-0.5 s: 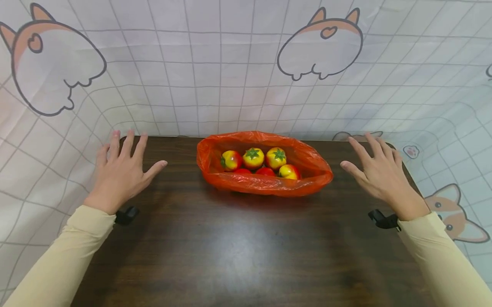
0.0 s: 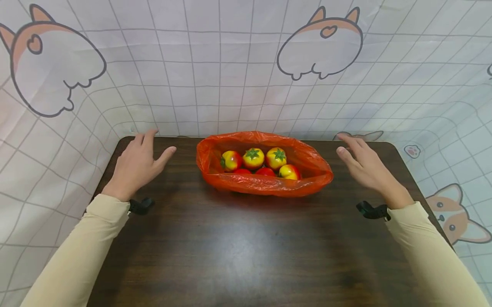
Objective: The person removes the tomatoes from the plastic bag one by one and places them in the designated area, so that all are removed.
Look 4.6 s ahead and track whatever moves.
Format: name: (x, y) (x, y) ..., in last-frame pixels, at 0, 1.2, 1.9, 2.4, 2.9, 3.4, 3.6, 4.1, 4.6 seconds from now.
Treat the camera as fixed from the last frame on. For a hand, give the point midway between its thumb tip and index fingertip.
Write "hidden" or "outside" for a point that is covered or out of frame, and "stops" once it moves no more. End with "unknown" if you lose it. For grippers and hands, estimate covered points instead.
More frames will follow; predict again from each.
red plastic bag: (263, 166) (263, 167) (262, 171) (262, 175) (262, 178) (259, 182) (258, 185) (255, 190) (253, 197)
yellow-red tomato: (289, 173) (289, 173) (289, 176) (289, 177) (290, 180) (289, 184) (287, 186) (285, 190) (283, 198)
red tomato: (265, 172) (265, 172) (266, 177) (266, 179) (268, 182) (266, 186) (265, 188) (262, 193) (259, 201)
yellow-red tomato: (276, 158) (276, 158) (276, 158) (276, 158) (277, 161) (275, 164) (274, 166) (271, 171) (269, 178)
left hand: (168, 140) (200, 152) (205, 148) (208, 155) (209, 162) (203, 167) (201, 169) (195, 175) (191, 183)
right hand: (333, 142) (317, 153) (311, 163) (310, 165) (309, 164) (309, 167) (309, 168) (310, 174) (308, 180)

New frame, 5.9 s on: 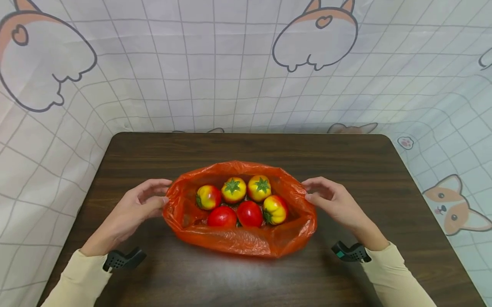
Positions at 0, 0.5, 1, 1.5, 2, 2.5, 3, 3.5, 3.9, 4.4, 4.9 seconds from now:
yellow-red tomato: (275, 210) (275, 210) (275, 210) (275, 210) (272, 211) (272, 213) (272, 217) (273, 214) (274, 211) (281, 198) (290, 188)
left hand: (174, 189) (176, 180) (180, 178) (181, 178) (179, 180) stops
right hand: (302, 190) (301, 181) (277, 196) (275, 199) (275, 202) (272, 207) (270, 212) (271, 210) (273, 206) (284, 194) (295, 186)

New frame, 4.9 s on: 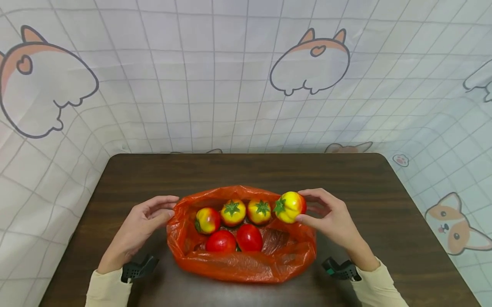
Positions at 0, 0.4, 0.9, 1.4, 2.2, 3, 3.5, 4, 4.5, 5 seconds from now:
yellow-red tomato: (291, 207) (296, 201) (309, 192) (313, 188) (313, 190) (310, 193) (309, 194) (309, 195) (314, 197) (316, 206)
right hand: (295, 204) (302, 199) (315, 191) (319, 189) (318, 189) (313, 192) (312, 193) (312, 193) (319, 196) (326, 197)

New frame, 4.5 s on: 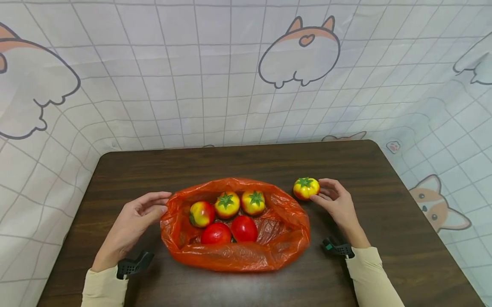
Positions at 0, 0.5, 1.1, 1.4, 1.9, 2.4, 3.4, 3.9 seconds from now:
yellow-red tomato: (306, 188) (311, 199) stops
right hand: (312, 187) (318, 187) (320, 186) (319, 184) (307, 186) (286, 196) (255, 214) (248, 220)

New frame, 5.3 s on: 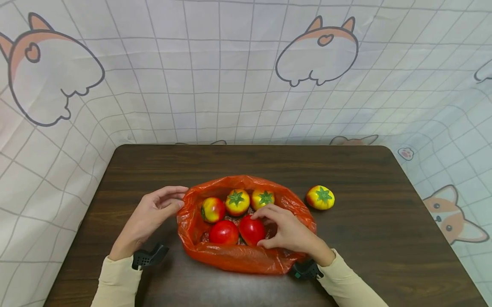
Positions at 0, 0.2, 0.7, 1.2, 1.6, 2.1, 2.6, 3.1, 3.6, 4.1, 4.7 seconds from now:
red tomato: (252, 230) (252, 230) (253, 230) (256, 226) (261, 221) (280, 205) (305, 190) (326, 185) (345, 183) (352, 188) (355, 196)
right hand: (254, 228) (254, 229) (255, 228) (259, 223) (264, 218) (283, 204) (307, 191) (326, 185) (345, 182) (352, 188) (353, 195)

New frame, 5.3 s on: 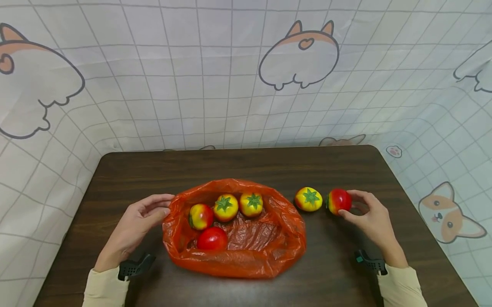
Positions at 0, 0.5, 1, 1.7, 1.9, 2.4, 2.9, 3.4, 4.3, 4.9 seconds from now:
red tomato: (339, 202) (336, 204) (329, 204) stops
right hand: (338, 199) (336, 201) (336, 198) (304, 193) (291, 194) (266, 198) (254, 200) (248, 197) stops

